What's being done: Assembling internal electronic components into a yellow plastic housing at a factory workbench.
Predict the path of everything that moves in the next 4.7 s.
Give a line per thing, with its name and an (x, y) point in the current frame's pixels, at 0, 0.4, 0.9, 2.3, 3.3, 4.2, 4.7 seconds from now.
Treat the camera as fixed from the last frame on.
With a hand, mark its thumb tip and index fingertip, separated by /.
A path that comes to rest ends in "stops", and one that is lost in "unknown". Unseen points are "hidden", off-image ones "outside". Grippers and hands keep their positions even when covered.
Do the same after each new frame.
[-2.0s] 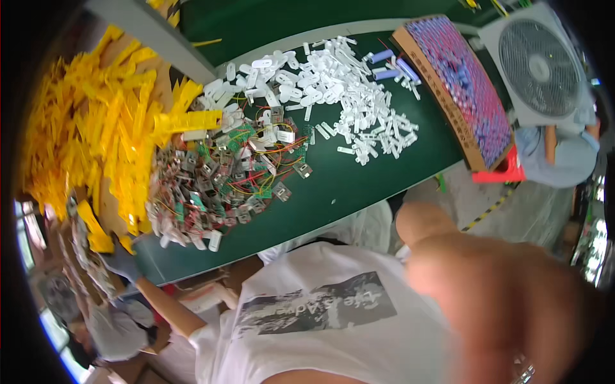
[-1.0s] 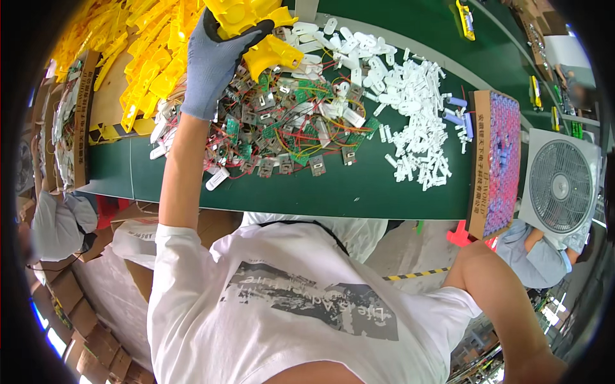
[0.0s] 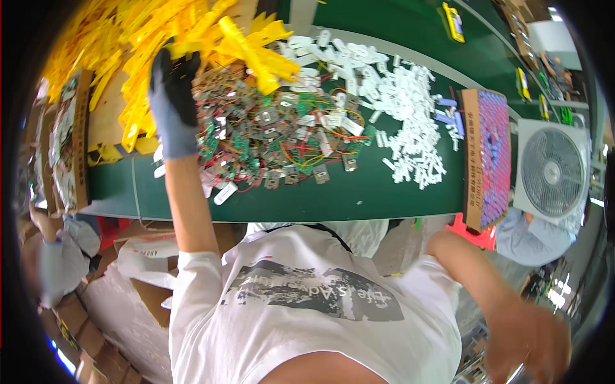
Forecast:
yellow plastic housing: (190, 44) (204, 166) (291, 228) (310, 165) (340, 127) (321, 118) (294, 107)
green circuit board with wires and white module: hidden (346, 133) (336, 123) (421, 135) (420, 119) (368, 134) (332, 140)
left hand: (160, 59)/(168, 45) (162, 170)/(153, 145) (261, 178)/(293, 193) (318, 171)/(309, 109) (367, 153)/(353, 91) (336, 137)/(338, 87) (316, 87)/(311, 50)

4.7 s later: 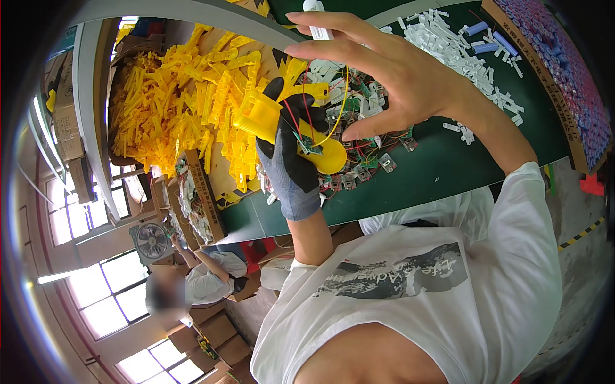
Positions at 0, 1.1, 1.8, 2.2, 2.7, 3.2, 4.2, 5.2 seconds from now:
yellow plastic housing: (288, 132) (323, 100) (334, 116) (322, 105) (274, 94) (196, 105) (316, 38) (374, 41)
green circuit board with wires and white module: (309, 144) (485, 68) (374, 143) (430, 155) (401, 150) (367, 132) (372, 58) (384, 32)
left hand: (286, 115)/(283, 88) (346, 115)/(303, 76) (346, 136)/(319, 101) (332, 127)/(327, 92) (293, 95)/(270, 59) (187, 109)/(178, 78) (336, 66)/(312, 37) (352, 61)/(359, 34)
right hand: (348, 121)/(300, 57) (367, 82)/(377, 70) (343, 117)/(325, 75) (342, 124)/(315, 93) (339, 87)/(348, 61) (353, 145)/(333, 121) (379, 75)/(363, 43) (375, 56)/(383, 35)

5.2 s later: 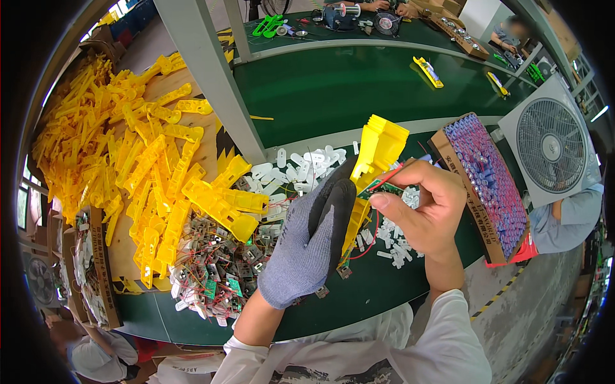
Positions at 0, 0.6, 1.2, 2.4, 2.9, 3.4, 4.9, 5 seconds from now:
yellow plastic housing: (367, 182) (375, 182) (354, 178) (355, 195) (346, 192) (327, 224) (360, 307) (362, 306)
green circuit board with wires and white module: (386, 179) (389, 185) (363, 175) (359, 172) (351, 186) (322, 205) hidden hidden
left hand: (344, 200)/(349, 166) (353, 210)/(352, 170) (341, 192)/(345, 177) (340, 184)/(353, 181) (342, 206)/(350, 182) (322, 208)/(334, 204) (354, 318)/(348, 304) (357, 315)/(351, 303)
right hand: (370, 201)/(382, 181) (377, 195)/(403, 180) (377, 190)/(379, 179) (377, 181)/(377, 185) (382, 192)/(371, 196) (374, 243)/(368, 225) (371, 316)/(368, 296) (371, 315)/(369, 294)

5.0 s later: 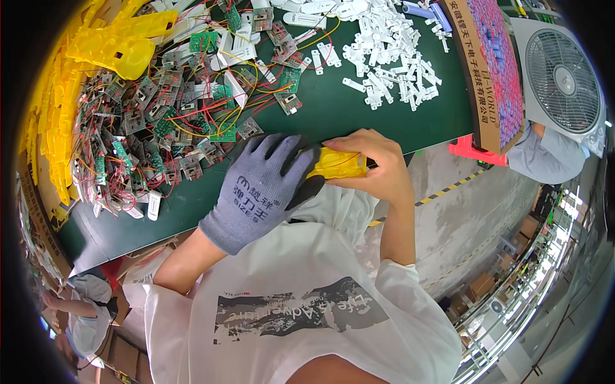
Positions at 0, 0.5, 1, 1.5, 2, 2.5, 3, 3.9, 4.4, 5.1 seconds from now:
yellow plastic housing: (319, 163) (312, 167) (307, 158) (309, 169) (308, 168) (308, 167) (310, 166) (306, 165) stops
small white plastic clip: hidden hidden (383, 92) (375, 102) (366, 148) (360, 166) (356, 159) (338, 158) (340, 158) hidden
purple cylindrical battery: hidden hidden hidden hidden hidden hidden hidden hidden (416, 10) (318, 169)
left hand: (313, 178)/(303, 159) (296, 182)/(293, 168) (288, 179)/(290, 164) (290, 194)/(292, 180) (288, 199)/(294, 180) (289, 196)/(296, 175) (289, 196)/(298, 174) (286, 189)/(286, 175) (293, 182)/(290, 162) (291, 186)/(289, 164)
right hand: (332, 178)/(330, 147) (330, 179)/(329, 149) (382, 96)/(389, 88) (380, 100)/(385, 99) (365, 154)/(380, 155) (363, 174)/(369, 164) (359, 172)/(363, 160) (365, 159)/(367, 148) (423, 18)/(421, 5) (329, 173)/(322, 163)

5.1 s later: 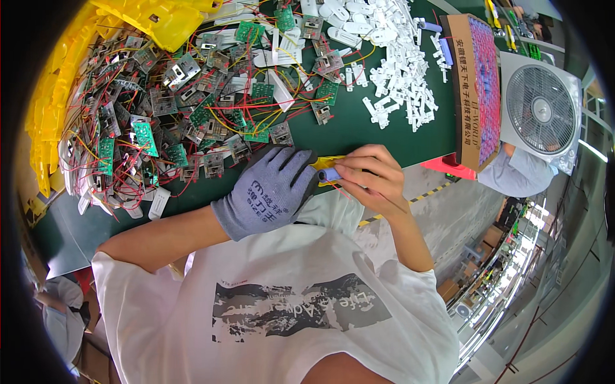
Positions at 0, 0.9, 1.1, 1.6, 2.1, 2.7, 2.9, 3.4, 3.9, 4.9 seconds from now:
yellow plastic housing: (322, 167) (299, 160) (300, 145) (311, 150) (308, 158) (301, 156) (305, 152) (306, 137) (306, 133) (301, 130)
green circuit board with wires and white module: hidden (308, 159) (302, 145) (316, 139) (312, 147) (309, 146) (306, 151) (310, 155) (311, 156) (296, 151)
purple cylindrical battery: (331, 175) (301, 183) (290, 168) (301, 163) hidden hidden hidden hidden hidden hidden
white oval switch cover: hidden hidden hidden (393, 40) (373, 143) (324, 164) (326, 163) (322, 161) (319, 160) (312, 154)
left hand: (306, 189)/(307, 168) (318, 199)/(301, 122) (307, 175)/(279, 105) (327, 165)/(315, 93) (312, 161)/(318, 124) (301, 160)/(318, 127) (299, 162)/(312, 133) (299, 163)/(305, 142) (292, 167)/(306, 144) (293, 160)/(298, 138)
right hand: (338, 179)/(338, 169) (301, 210)/(316, 183) (324, 200)/(326, 173) (388, 43)/(388, 35) (375, 138)/(376, 133) (311, 166)/(317, 159) (310, 168)/(324, 144) (303, 183)/(318, 152) (311, 182)/(319, 145) (305, 174)/(317, 139)

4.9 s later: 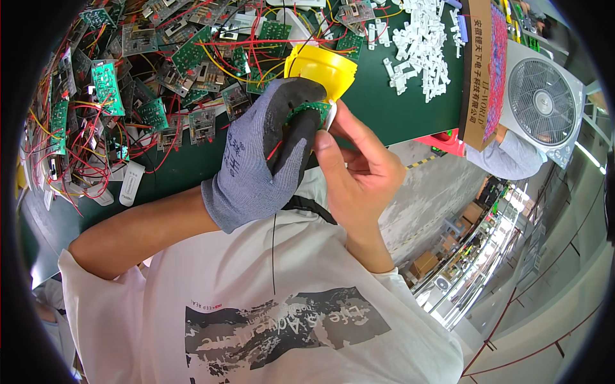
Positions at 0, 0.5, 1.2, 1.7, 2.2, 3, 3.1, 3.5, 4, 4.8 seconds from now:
yellow plastic housing: (320, 86) (305, 93) (327, 111) (342, 120) (310, 124) (271, 158) (272, 148) (297, 106) hidden hidden
green circuit board with wires and white module: (312, 111) (306, 118) (331, 113) (348, 107) (311, 111) (264, 143) (266, 132) (282, 92) hidden hidden
purple cylindrical battery: hidden hidden hidden (358, 161) (332, 160) (302, 188) (302, 181) (324, 129) hidden hidden
white oval switch cover: (329, 117) (334, 125) (331, 120) (349, 113) (325, 113) (295, 138) (300, 128) (297, 82) hidden hidden
left hand: (306, 123)/(317, 95) (316, 135)/(322, 106) (317, 121)/(324, 71) (320, 170)/(285, 72) (299, 136)/(278, 94) (264, 152)/(263, 84) (261, 148)/(262, 79) (241, 105)/(241, 57) (327, 146)/(338, 99) unknown
right hand: (319, 141)/(337, 98) (321, 144)/(337, 108) (328, 163)/(347, 109) (353, 147)/(356, 109) (352, 144)/(341, 128) (324, 161)/(310, 170) (337, 162)/(314, 157) (318, 172)/(351, 110) outside outside

